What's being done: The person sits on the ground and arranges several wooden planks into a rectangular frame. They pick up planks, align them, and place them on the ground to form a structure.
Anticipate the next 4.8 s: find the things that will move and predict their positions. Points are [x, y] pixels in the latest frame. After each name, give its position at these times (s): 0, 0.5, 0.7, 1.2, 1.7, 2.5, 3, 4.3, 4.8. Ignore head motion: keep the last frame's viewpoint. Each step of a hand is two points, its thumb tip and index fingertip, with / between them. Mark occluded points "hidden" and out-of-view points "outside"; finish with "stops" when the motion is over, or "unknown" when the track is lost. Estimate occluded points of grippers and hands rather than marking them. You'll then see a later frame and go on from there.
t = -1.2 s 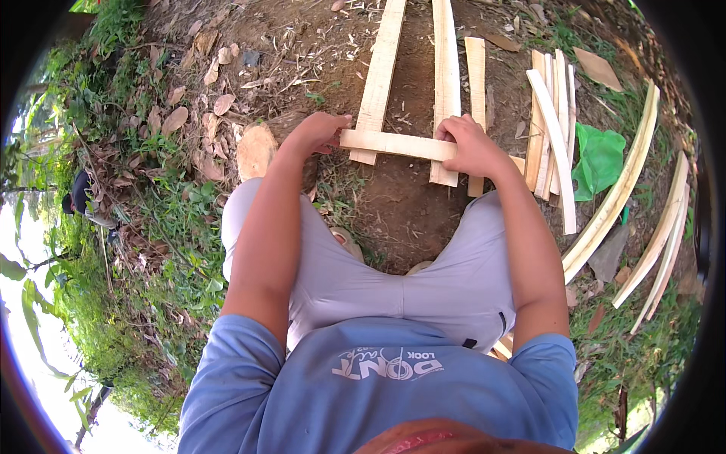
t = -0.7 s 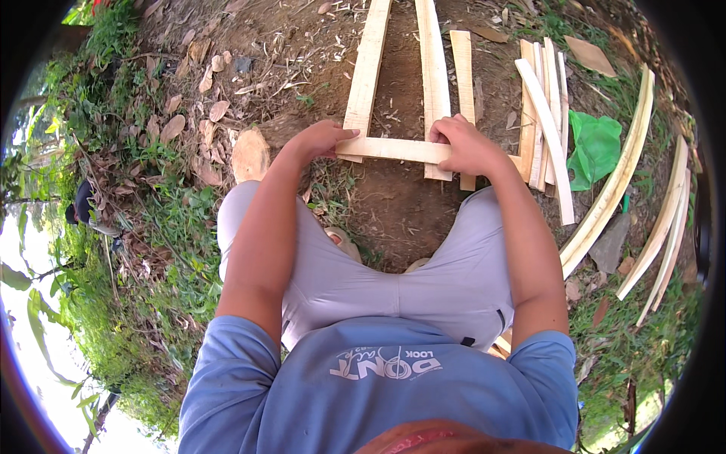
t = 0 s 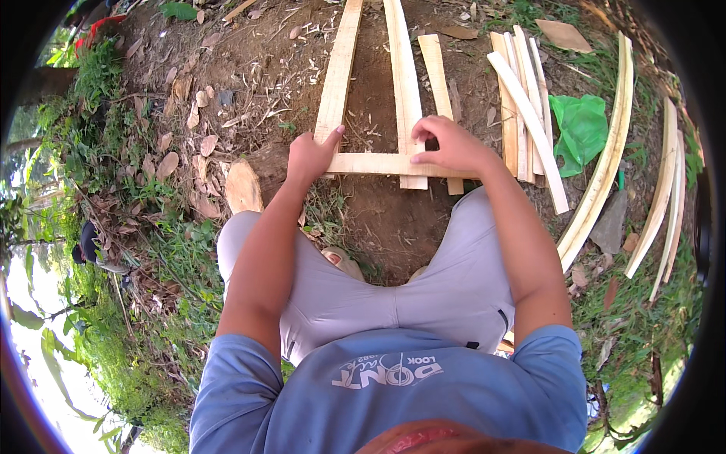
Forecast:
flat wooden crosspiece plank: [397, 165] [406, 165] [410, 163] [403, 157] [401, 150] [371, 145] [383, 142] [412, 143] [412, 143]
long pale wooden beam: [339, 70] [338, 63] [339, 67] [344, 55] [342, 56] [315, 58] [327, 55] [331, 42] [331, 42]
long pale wooden beam: [405, 82] [405, 82] [405, 82] [404, 69] [435, 62] [466, 61] stops
short flat wooden plank: [442, 108] [449, 103] [503, 86] [517, 91] stops
left hand: [341, 130]/[318, 147] [333, 126]/[314, 144] [338, 126]/[318, 143] [340, 124]/[320, 143] [343, 116]/[324, 142] [311, 115]/[296, 132] [320, 113]/[304, 131] [293, 96]/[286, 104] [336, 113]/[331, 103]
right hand: [420, 155]/[426, 138] [451, 122]/[470, 111] [496, 103]/[516, 97] [393, 109]/[427, 82] [421, 96]/[451, 75] [453, 93]/[480, 74] [452, 87]/[477, 70] [584, 225]/[584, 231] [601, 119]/[601, 119]

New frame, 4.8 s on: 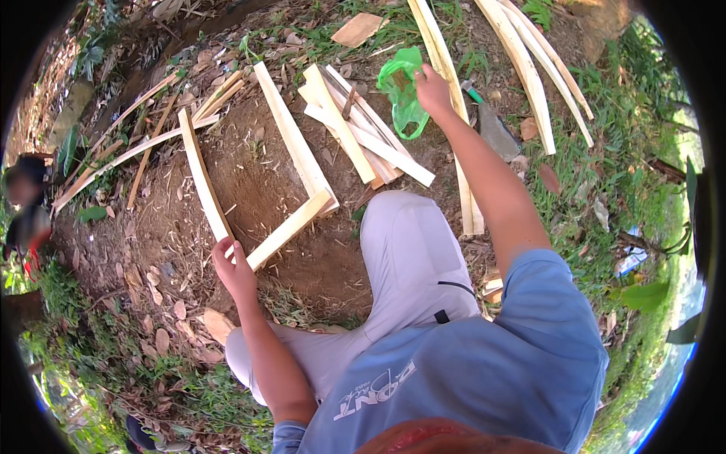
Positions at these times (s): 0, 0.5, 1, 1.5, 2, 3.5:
green plastic bag: [404, 91] [405, 103] [418, 118] [429, 122] [415, 115] [411, 123]
left hand: [234, 243]/[228, 239] [246, 229]/[240, 224] [250, 227]/[244, 222] [416, 148]/[415, 128] [407, 126]/[390, 122] [275, 235]/[268, 220]
right hand: [417, 73]/[420, 72] [425, 70]/[427, 69] [433, 117]/[438, 108] [405, 152]/[400, 149] [422, 134]/[415, 123] [414, 126]/[413, 123]

